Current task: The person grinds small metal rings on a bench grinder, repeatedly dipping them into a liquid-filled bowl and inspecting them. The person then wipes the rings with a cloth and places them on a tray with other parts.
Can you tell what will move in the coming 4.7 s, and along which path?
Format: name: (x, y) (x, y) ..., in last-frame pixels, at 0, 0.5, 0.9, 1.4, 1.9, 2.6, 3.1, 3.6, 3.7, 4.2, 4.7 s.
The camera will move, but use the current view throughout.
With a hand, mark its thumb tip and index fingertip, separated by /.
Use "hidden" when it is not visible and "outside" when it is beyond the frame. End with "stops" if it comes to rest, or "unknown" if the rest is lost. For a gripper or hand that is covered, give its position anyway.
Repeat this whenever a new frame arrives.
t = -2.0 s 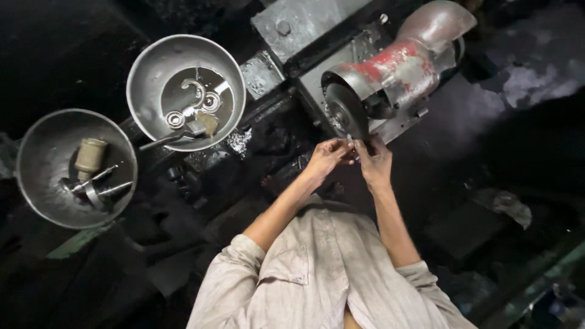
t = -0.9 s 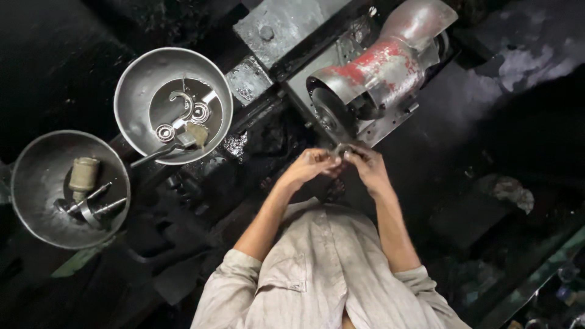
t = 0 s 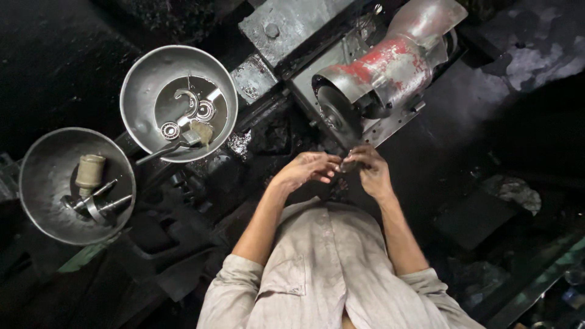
small metal ring: (346, 164) (357, 145) (348, 138) (356, 150) (348, 139) (353, 142) (343, 144) (346, 136) (344, 135) (355, 140) (344, 138)
left hand: (328, 159)/(337, 162) (350, 146)/(354, 147) (343, 142)/(349, 142) (348, 158)/(352, 154) (345, 138)/(348, 136) (347, 142)/(350, 142) (336, 149)/(340, 146) (343, 134)/(348, 133) (340, 136)/(345, 134) (348, 141)/(352, 140) (336, 146)/(339, 142)
right hand: (357, 166)/(349, 157) (360, 151)/(365, 140) (353, 142)/(353, 136) (362, 151)/(360, 142) (354, 139)/(355, 133) (358, 144)/(362, 135) (351, 146)/(350, 139) (351, 138)/(353, 133) (346, 139)/(348, 134) (360, 147)/(362, 136) (350, 147)/(352, 138)

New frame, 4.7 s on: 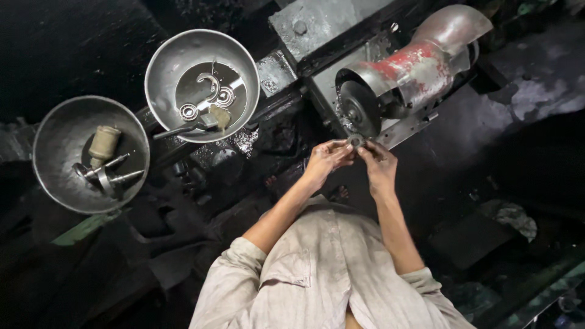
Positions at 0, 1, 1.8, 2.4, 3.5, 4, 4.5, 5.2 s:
small metal ring: (356, 142) (307, 133) (229, 112) stops
dark-handled cleaning brush: (195, 125) (195, 125) (195, 125) (195, 125) (182, 102) (175, 94) stops
left hand: (347, 148)/(351, 145) (302, 137)/(301, 133) (121, 152)/(122, 149) (130, 130)/(91, 154) (193, 103)/(179, 81) (214, 115)/(207, 95) (195, 111)/(193, 96) (215, 116)/(211, 99)
right hand: (361, 151)/(364, 142) (345, 160)/(343, 150) (324, 159)/(319, 156) (336, 159)/(331, 157) (330, 165)/(325, 164) stops

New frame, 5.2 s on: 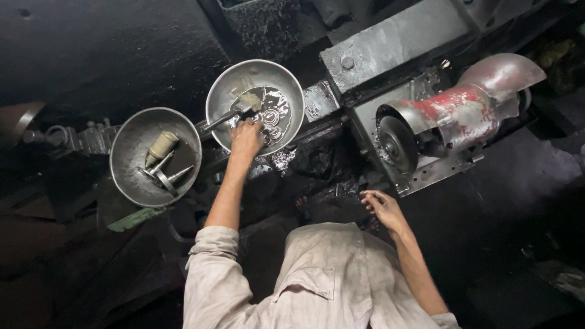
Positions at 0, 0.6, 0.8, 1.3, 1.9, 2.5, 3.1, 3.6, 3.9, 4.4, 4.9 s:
small metal ring: hidden (244, 113) (218, 91) (274, 132) (389, 185) (417, 188) (417, 185) (416, 186) (408, 184) (414, 184) (414, 185)
left hand: (263, 136)/(262, 120) (250, 112)/(251, 113) (216, 99)/(221, 89) (283, 128)/(284, 127) (381, 190)/(384, 183) (390, 185)/(393, 184) (382, 189)/(386, 192) (383, 190)/(388, 194) (384, 187)/(389, 183) (401, 179)/(405, 180) (402, 180)/(410, 182)
right hand: (367, 196)/(361, 193) (367, 196)/(362, 193) (367, 197)/(362, 195) (360, 196)/(353, 194) (394, 190)/(395, 185) (406, 178)/(414, 177) stops

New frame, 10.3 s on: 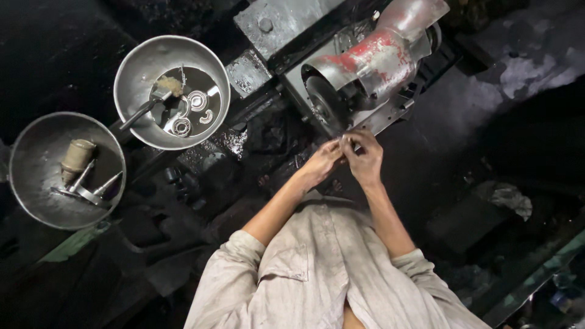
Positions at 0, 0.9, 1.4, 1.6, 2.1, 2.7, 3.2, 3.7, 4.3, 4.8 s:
small metal ring: (352, 144) (338, 140) (339, 141) (334, 140) (321, 133) (335, 138) (344, 158) (328, 138) (330, 140) (352, 155)
left hand: (348, 145)/(356, 141) (328, 141)/(334, 143) (332, 136)/(338, 140) (327, 133)/(332, 136) (316, 130)/(322, 134) (330, 136)/(336, 137) (337, 153)/(343, 160) (323, 135)/(328, 137) (325, 137)/(331, 141) (341, 158)/(350, 161)
right hand: (343, 140)/(348, 135) (346, 142)/(339, 140) (347, 137)/(343, 140) (341, 135)/(338, 138) (328, 127)/(322, 132) (344, 134)/(339, 140) (351, 159)/(340, 157) (336, 134)/(330, 137) (338, 137)/(335, 140) (367, 150)/(351, 155)

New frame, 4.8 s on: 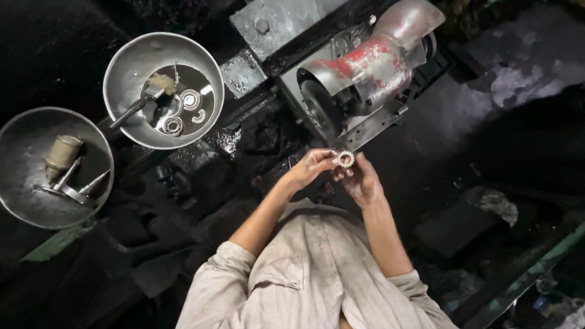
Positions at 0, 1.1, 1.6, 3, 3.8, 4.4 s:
small metal ring: (346, 159) (332, 149) hidden hidden hidden hidden
left hand: (335, 162)/(343, 165) (326, 150)/(331, 149) (206, 133)/(198, 116) (438, 205)/(438, 205) (429, 94)/(429, 86) (403, 69)/(397, 65)
right hand: (360, 155)/(345, 159) (343, 153)/(337, 157) (301, 160)/(298, 163) (437, 243)/(427, 241) (505, 71)/(491, 68) outside

